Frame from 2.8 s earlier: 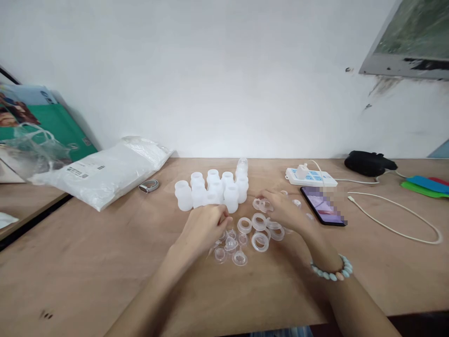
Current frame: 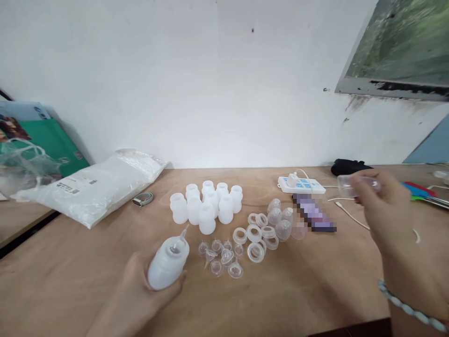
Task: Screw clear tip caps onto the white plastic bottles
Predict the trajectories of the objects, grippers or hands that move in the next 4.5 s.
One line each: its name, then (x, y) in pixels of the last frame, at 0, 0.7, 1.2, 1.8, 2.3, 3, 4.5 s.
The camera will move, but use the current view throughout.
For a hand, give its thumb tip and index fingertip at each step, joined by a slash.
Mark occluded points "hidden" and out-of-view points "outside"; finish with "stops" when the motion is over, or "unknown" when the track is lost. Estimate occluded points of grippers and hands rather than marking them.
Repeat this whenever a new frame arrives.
white plastic bottle: hidden (223, 235) (220, 255) (219, 256) (218, 262) (181, 225) (185, 222)
translucent screw ring: hidden (232, 227) (236, 230) (234, 229) (267, 198) (256, 201) (230, 235)
clear nipple tip: hidden (239, 219) (241, 220) (239, 219) (271, 195) (263, 199) (239, 236)
right hand: (348, 180)/(347, 186) (253, 222)/(253, 218) (229, 233)/(232, 227) (253, 209)/(251, 182) (260, 203)/(257, 196) (253, 203)/(252, 199) (223, 243)/(230, 220)

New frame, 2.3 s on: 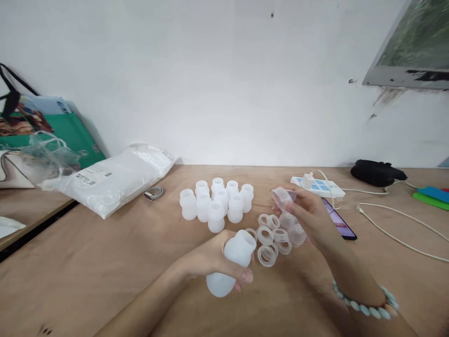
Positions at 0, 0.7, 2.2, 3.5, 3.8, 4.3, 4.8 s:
white plastic bottle: (230, 264) (191, 220) (196, 219) stops
translucent screw ring: (282, 198) (269, 200) (241, 234) (247, 234) (286, 200) (273, 218) (275, 221)
clear nipple tip: (290, 197) (279, 200) (253, 237) (258, 232) (239, 226) (230, 215) (231, 219)
left hand: (250, 274)/(254, 262) (196, 223)/(187, 212) (251, 240)/(248, 238) (253, 235)/(251, 244) (241, 227)/(238, 236) (231, 217)/(226, 225) (234, 220)/(229, 227)
right hand: (278, 205)/(273, 196) (269, 204)/(267, 199) (235, 244)/(242, 221) (250, 250)/(238, 226) (292, 198)/(266, 199) (279, 226)/(268, 217) (274, 221)/(266, 217)

